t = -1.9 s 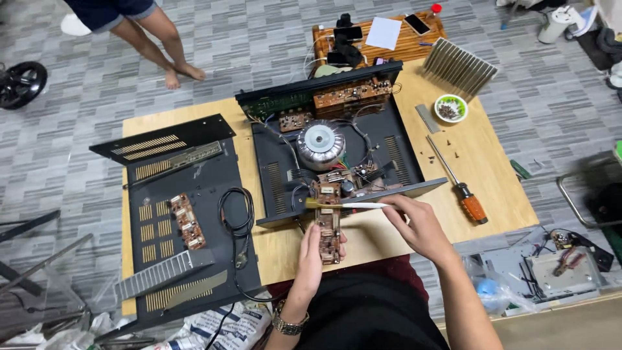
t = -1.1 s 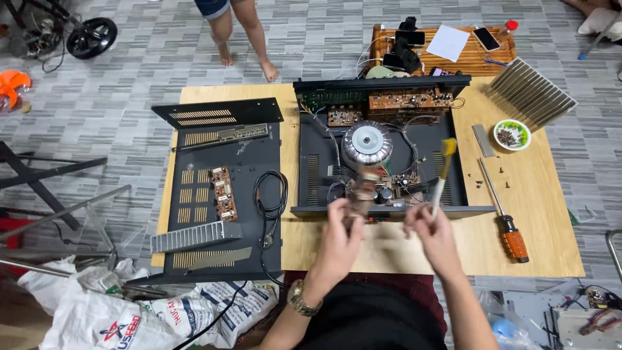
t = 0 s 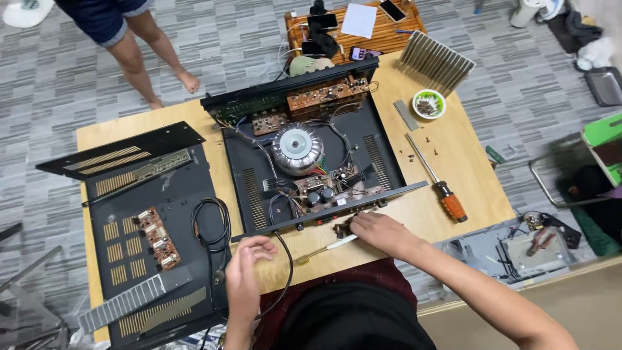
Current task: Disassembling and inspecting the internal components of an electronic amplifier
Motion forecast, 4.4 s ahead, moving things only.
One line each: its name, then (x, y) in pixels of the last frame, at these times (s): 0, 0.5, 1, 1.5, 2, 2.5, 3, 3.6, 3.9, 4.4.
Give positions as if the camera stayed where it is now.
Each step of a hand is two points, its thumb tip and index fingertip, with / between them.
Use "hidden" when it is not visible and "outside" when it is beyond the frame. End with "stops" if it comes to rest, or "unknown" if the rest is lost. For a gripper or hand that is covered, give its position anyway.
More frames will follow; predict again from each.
small white-handled paintbrush: (330, 246) (360, 226) (325, 258) (308, 217) (321, 189) (325, 178) (328, 163) (332, 161) stops
left hand: (247, 246)/(269, 240) (287, 273)/(280, 245) (299, 279)/(294, 264) (248, 293)/(256, 293) (251, 272)/(260, 267) (292, 242)/(274, 219) (293, 246)/(273, 222) (295, 244)/(274, 216) (296, 244)/(274, 217) (329, 249)/(320, 266)
right hand: (367, 232)/(360, 232) (371, 231)/(383, 220) (355, 245)/(359, 244) (338, 213)/(335, 216) (340, 190)/(355, 192) (341, 182)/(355, 183) (344, 168)/(361, 177) (346, 165)/(362, 176) (348, 167)/(363, 176) (351, 171)/(364, 178)

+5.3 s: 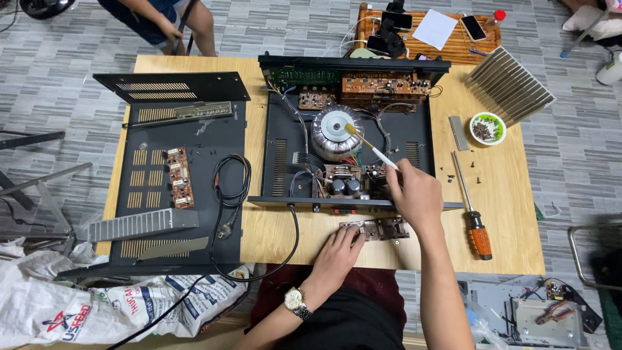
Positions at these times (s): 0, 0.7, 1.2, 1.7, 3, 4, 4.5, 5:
long brown circuit board: (374, 229) (372, 232) (369, 239) (352, 251) (309, 196) (308, 195) (308, 196) (312, 198)
small white-handled paintbrush: (376, 152) (377, 150) (379, 148) (391, 143) (331, 223) (317, 231) (318, 244) (333, 246)
left hand: (335, 257)/(362, 234) (324, 253)/(352, 225) (347, 262)/(349, 233) (345, 277)/(350, 242) (303, 231)/(284, 204) (304, 232)/(280, 203) (304, 231)/(287, 205) (308, 236)/(297, 214)
right hand: (389, 168)/(401, 180) (389, 169)/(402, 181) (391, 168)/(401, 179) (402, 166)/(406, 177) (342, 233)/(341, 228) (332, 250)/(331, 236) (335, 265)/(336, 261) (349, 262)/(346, 254)

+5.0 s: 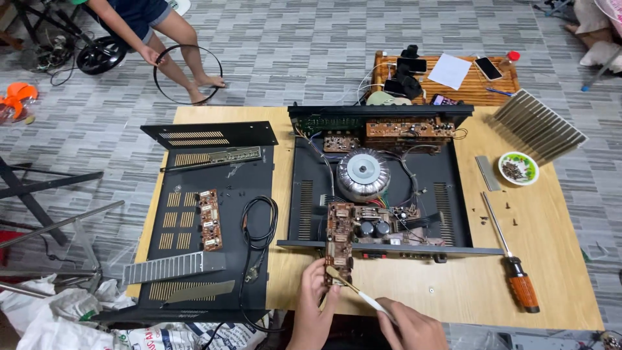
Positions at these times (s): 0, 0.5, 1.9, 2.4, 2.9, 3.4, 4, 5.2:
long brown circuit board: (339, 242) (343, 248) (355, 254) (353, 257) (320, 246) (362, 262) (372, 259) (371, 257)
small white-handled paintbrush: (363, 295) (381, 309) (373, 268) (376, 275) (356, 288) (382, 284) (408, 276) (419, 259)
left hand: (337, 284)/(325, 260) (349, 278)/(351, 275) (359, 285)/(358, 281) (363, 288)/(362, 289) (339, 274)/(336, 275) (370, 294)/(368, 289) (366, 285)/(366, 284) (373, 291)/(360, 272)
right hand: (380, 313)/(377, 304) (396, 326)/(395, 329) (385, 289)/(387, 288) (390, 300)/(393, 299) (370, 311)/(375, 315) (393, 311)/(393, 297) (422, 306)/(422, 294) (438, 279)/(436, 265)

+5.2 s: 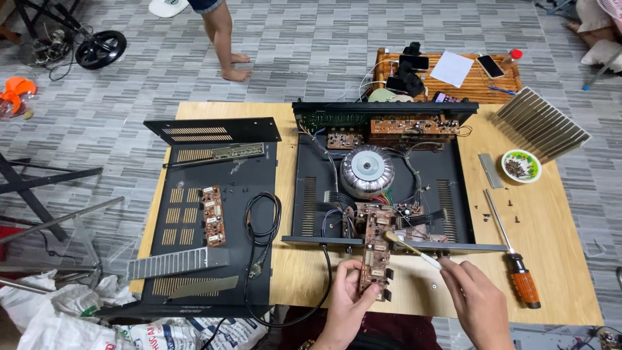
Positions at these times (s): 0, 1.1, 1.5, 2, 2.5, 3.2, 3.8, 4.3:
long brown circuit board: (377, 253) (354, 249) (339, 250) (354, 254) (356, 260) (345, 269) (342, 265) (344, 257)
small white-handled paintbrush: (424, 256) (410, 266) (410, 268) (370, 275) (330, 304) (324, 307) (321, 306) (324, 296)
left hand: (379, 287)/(366, 268) (337, 264)/(337, 255) (319, 262)/(320, 250) (340, 276)/(346, 253) (337, 276)/(339, 258) (332, 279)/(340, 265) (329, 275)/(338, 262) (330, 268)/(339, 253)
right hand: (444, 275)/(442, 262) (424, 277)/(419, 269) (425, 285)/(422, 276) (382, 295)/(377, 298) outside outside outside outside

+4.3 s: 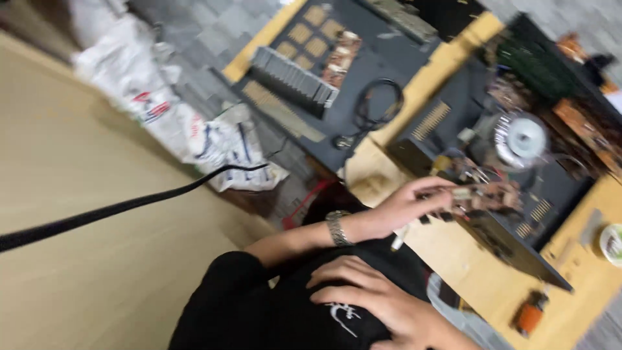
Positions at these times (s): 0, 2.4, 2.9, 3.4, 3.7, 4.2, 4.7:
long brown circuit board: (468, 198) (461, 207) (459, 209) (440, 189) (446, 203) (487, 216) (488, 199)
small white-handled paintbrush: (416, 212) (417, 222) (417, 225) (401, 214) (407, 220) (443, 221) (438, 214)
left hand: (450, 198)/(460, 191) (447, 206)/(453, 202) (446, 211)/(451, 206) (425, 186)/(431, 180) (428, 201)/(432, 191) (469, 213)/(472, 203) (474, 199)/(477, 190)

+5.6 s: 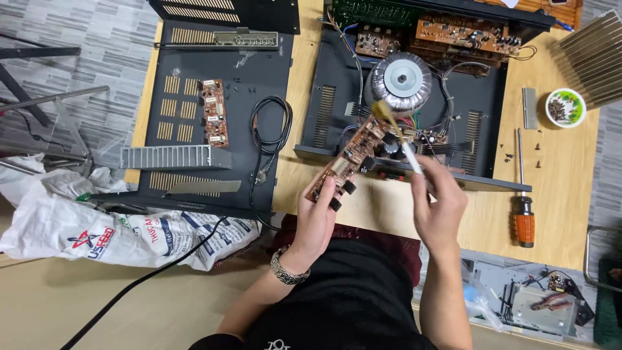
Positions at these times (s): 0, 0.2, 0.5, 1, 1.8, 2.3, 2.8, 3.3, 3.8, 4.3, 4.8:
long brown circuit board: (347, 161) (339, 161) (340, 167) (350, 171) (352, 175) (350, 176) (351, 177) (345, 176) (345, 175) (351, 168) (348, 173)
small white-handled paintbrush: (405, 148) (415, 159) (410, 158) (411, 154) (431, 172) (390, 182) (406, 170) (403, 173) (389, 185) (360, 206) (344, 215)
left hand: (332, 180)/(337, 161) (324, 178)/(333, 160) (324, 177)/(333, 162) (328, 184)/(339, 170) (331, 189)/(341, 170) (335, 192)/(342, 173) (338, 194)/(344, 172) (335, 192)/(341, 169) (337, 189)/(342, 169) (338, 189)/(340, 168) (341, 179)/(348, 160)
right hand: (418, 173)/(416, 159) (428, 179)/(424, 165) (423, 178)/(417, 164) (428, 175)/(423, 160) (448, 193)/(445, 175) (415, 203)/(412, 182) (419, 203)/(412, 187) (413, 208)/(409, 188) (407, 210)/(402, 188) (394, 228)/(387, 206) (379, 234)/(369, 213)

